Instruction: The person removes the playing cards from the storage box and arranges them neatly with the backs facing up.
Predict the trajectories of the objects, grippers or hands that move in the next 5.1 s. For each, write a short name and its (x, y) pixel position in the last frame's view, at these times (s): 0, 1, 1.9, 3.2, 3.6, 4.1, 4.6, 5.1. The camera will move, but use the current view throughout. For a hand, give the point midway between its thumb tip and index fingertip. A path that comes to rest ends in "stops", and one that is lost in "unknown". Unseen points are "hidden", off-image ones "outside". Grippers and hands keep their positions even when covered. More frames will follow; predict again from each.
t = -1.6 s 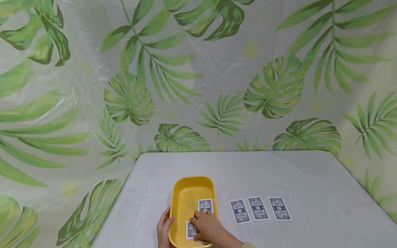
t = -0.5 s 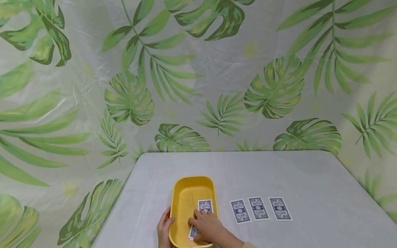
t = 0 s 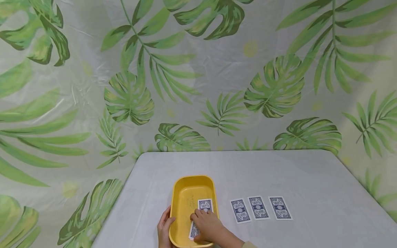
blue-backed playing card: (198, 231) (198, 231) (195, 223) (292, 193) (297, 201) (298, 206) stops
right hand: (195, 230) (194, 232) (192, 220) (290, 183) (296, 193) (296, 196) (290, 193) (249, 187)

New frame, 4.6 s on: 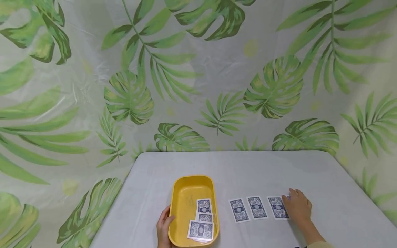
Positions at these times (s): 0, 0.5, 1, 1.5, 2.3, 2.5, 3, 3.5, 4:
blue-backed playing card: (200, 230) (200, 230) (200, 230) (199, 231) (198, 231) (198, 231) (198, 228) (196, 221) (205, 209)
right hand: (289, 193) (248, 187) (208, 201) (199, 226) (200, 231) (198, 231) (198, 227) (196, 220) (206, 208)

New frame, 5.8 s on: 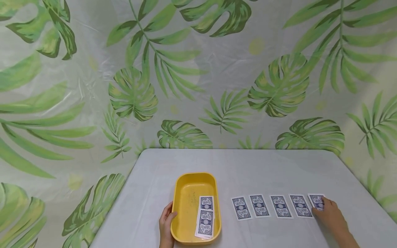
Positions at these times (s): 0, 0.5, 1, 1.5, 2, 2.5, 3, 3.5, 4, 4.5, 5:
right hand: (320, 202) (320, 204) (319, 202) (280, 191) (230, 201) (206, 201) (204, 211) (205, 212) (204, 218) stops

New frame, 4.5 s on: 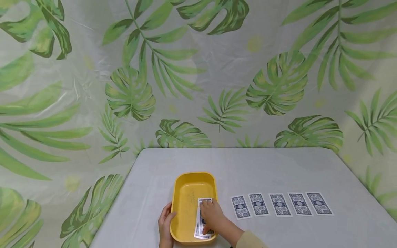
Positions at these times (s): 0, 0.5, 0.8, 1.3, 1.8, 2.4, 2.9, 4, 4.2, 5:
blue-backed playing card: (207, 220) (207, 221) (207, 220) (204, 222) (203, 222) (201, 221) (199, 213) (246, 232) (248, 235) (247, 238)
right hand: (206, 219) (206, 218) (206, 218) (197, 226) (196, 221) (197, 217) (198, 207) (245, 230) (246, 233) (245, 234)

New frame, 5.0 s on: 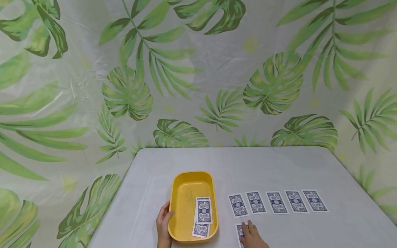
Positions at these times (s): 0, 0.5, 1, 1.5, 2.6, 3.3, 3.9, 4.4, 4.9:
right hand: (243, 231) (243, 231) (243, 227) (229, 211) (203, 216) (205, 218) stops

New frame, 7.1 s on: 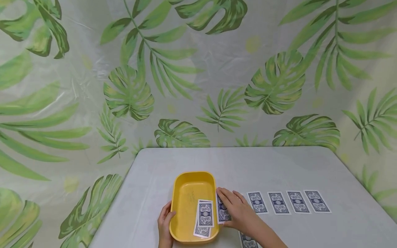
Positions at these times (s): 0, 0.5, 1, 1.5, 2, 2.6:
blue-backed playing card: (224, 207) (252, 218) (265, 232) stops
right hand: (221, 207) (250, 219) (258, 233) (262, 231) (256, 223) (228, 209)

